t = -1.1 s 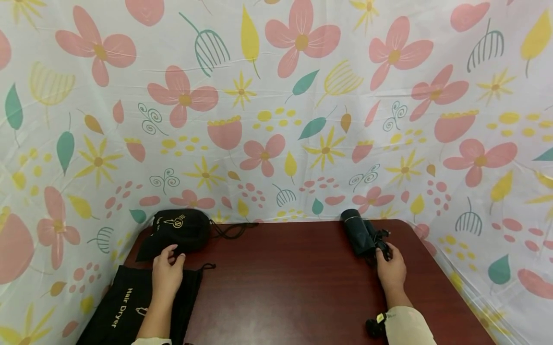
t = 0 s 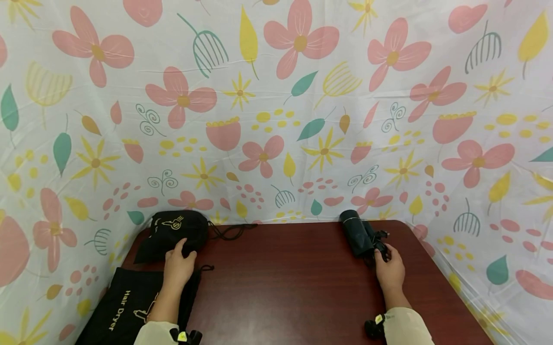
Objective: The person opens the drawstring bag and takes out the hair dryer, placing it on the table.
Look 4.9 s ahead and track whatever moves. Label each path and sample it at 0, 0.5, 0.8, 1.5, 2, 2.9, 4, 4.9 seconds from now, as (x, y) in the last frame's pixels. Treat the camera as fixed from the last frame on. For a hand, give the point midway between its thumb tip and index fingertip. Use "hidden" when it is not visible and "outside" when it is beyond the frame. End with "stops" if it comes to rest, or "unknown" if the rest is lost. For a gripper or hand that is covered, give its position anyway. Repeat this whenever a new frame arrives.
filled black drawstring bag with gold print: (175, 234) (176, 233) (175, 234) (176, 234) (177, 233) (181, 234) (188, 235) (193, 236)
left hand: (198, 245) (198, 246) (198, 247) (195, 247) (197, 247) (203, 249) (211, 251) (215, 254)

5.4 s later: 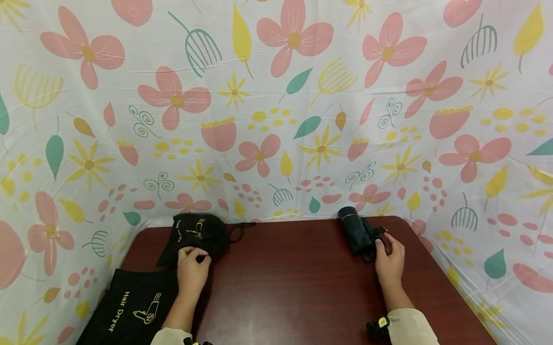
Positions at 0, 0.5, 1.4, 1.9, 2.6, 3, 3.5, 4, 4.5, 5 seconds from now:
filled black drawstring bag with gold print: (197, 237) (203, 238) (210, 239) (215, 240) (221, 241) (225, 241) (230, 243) (235, 244) (240, 245) (247, 247)
left hand: (218, 256) (222, 258) (227, 260) (231, 263) (235, 266) (237, 267) (241, 269) (245, 271) (249, 272) (254, 274)
right hand: (391, 236) (385, 233) (372, 234) (363, 234) (350, 239) (343, 242) (336, 245) (330, 248) (318, 253) (308, 256)

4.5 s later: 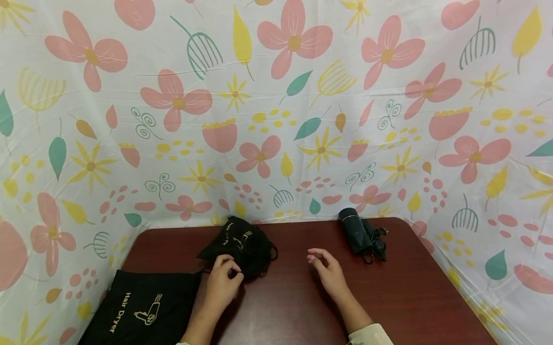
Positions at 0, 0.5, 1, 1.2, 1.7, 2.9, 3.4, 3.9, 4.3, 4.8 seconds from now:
filled black drawstring bag with gold print: (241, 246) (248, 248) (253, 249) (256, 249) (260, 250) (262, 252) (265, 252) (272, 250) stops
left hand: (250, 273) (254, 275) (258, 276) (260, 277) (261, 277) (269, 278) (270, 276) (273, 268) (276, 269) (277, 270)
right hand: (319, 254) (309, 257) (298, 260) (296, 259) (292, 262) (293, 274) (293, 275) (291, 274) (291, 274) (289, 269)

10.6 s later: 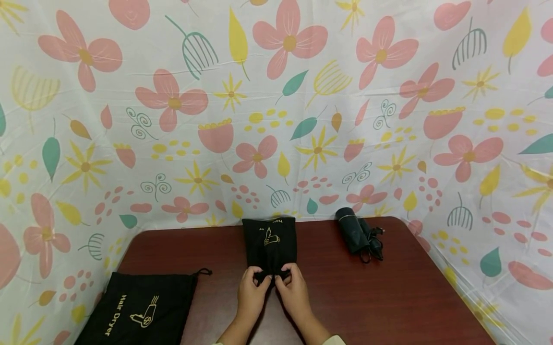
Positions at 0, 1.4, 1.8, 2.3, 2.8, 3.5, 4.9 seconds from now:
left hand: (275, 274) (273, 272) (272, 271) (271, 271) (271, 271) (270, 271) (264, 269)
right hand: (287, 274) (290, 273) (292, 272) (293, 272) (294, 271) (295, 270) (299, 268)

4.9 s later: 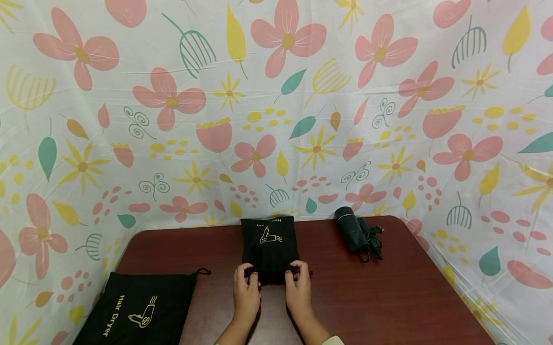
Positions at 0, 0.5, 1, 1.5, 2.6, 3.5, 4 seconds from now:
left hand: (263, 268) (264, 273) (263, 272) (261, 272) (257, 273) (252, 273) (257, 276)
right hand: (298, 268) (298, 268) (299, 269) (301, 268) (307, 270) stops

